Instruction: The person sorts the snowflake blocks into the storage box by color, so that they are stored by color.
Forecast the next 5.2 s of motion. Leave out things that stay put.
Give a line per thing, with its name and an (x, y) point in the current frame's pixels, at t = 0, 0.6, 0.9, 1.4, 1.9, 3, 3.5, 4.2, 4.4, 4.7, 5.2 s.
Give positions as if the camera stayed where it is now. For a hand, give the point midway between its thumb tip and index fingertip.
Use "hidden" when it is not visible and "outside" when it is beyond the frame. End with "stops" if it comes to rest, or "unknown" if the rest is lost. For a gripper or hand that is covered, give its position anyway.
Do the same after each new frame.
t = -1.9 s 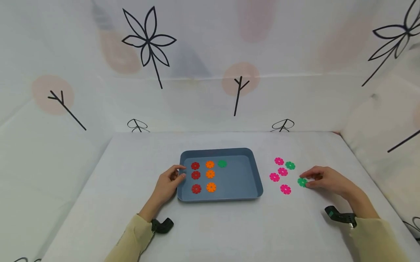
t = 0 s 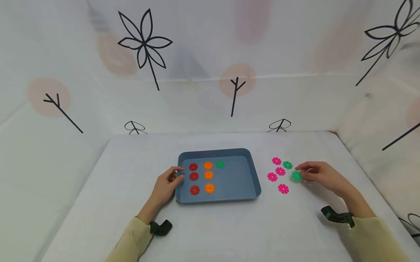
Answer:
green snowflake block: (297, 176) (281, 172) (270, 168) (249, 167) (235, 167) (226, 170) (225, 170) stops
right hand: (305, 173) (289, 170) (278, 166) (257, 165) (242, 165) (234, 167) (233, 168) stops

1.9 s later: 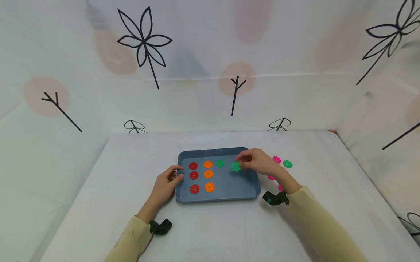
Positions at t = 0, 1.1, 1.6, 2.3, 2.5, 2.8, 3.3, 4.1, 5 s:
green snowflake block: (236, 167) (226, 169) (225, 170) (225, 170) stops
right hand: (242, 164) (234, 166) (233, 168) (233, 169) (232, 169) (232, 170) (231, 170) (232, 165) (245, 152)

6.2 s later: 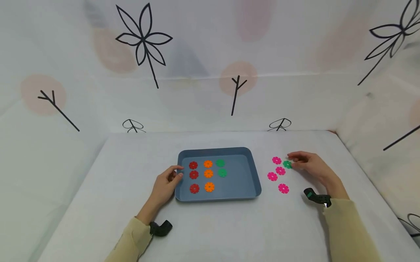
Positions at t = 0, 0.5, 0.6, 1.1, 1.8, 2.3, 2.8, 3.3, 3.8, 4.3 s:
green snowflake block: (287, 164) (288, 164) (288, 164) (288, 164) (290, 164) (291, 162) (287, 158) (274, 154) (255, 157) (235, 165)
right hand: (296, 161) (295, 163) (295, 163) (294, 163) (297, 163) (299, 158) (295, 152) (282, 151) (263, 155) (243, 162)

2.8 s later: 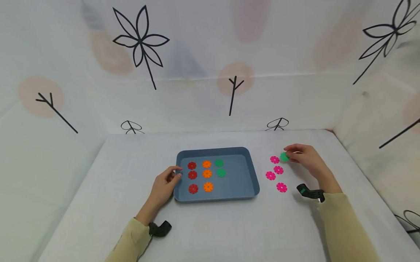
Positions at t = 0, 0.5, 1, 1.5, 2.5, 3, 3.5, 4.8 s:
green snowflake block: (284, 157) (271, 153) (253, 156) (234, 165) (227, 179) (226, 180) (224, 182) (222, 185)
right hand: (292, 151) (279, 150) (261, 154) (241, 162) (233, 176) (233, 178) (231, 178) (234, 168)

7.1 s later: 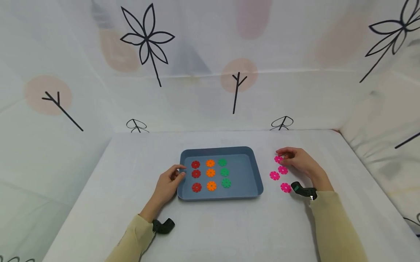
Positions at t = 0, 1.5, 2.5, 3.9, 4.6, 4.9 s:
pink snowflake block: (279, 159) (281, 158) (276, 154) (238, 153) (234, 155) (233, 157)
right hand: (285, 157) (285, 159) (285, 150) (245, 151) (242, 152) (242, 154)

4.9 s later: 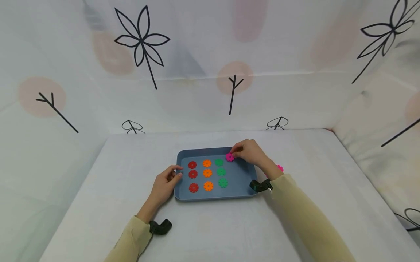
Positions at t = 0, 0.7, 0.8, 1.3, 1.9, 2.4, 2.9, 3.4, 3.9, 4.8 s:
right hand: (238, 154) (238, 155) (237, 155) (239, 153) (257, 146) (277, 162) (287, 169) stops

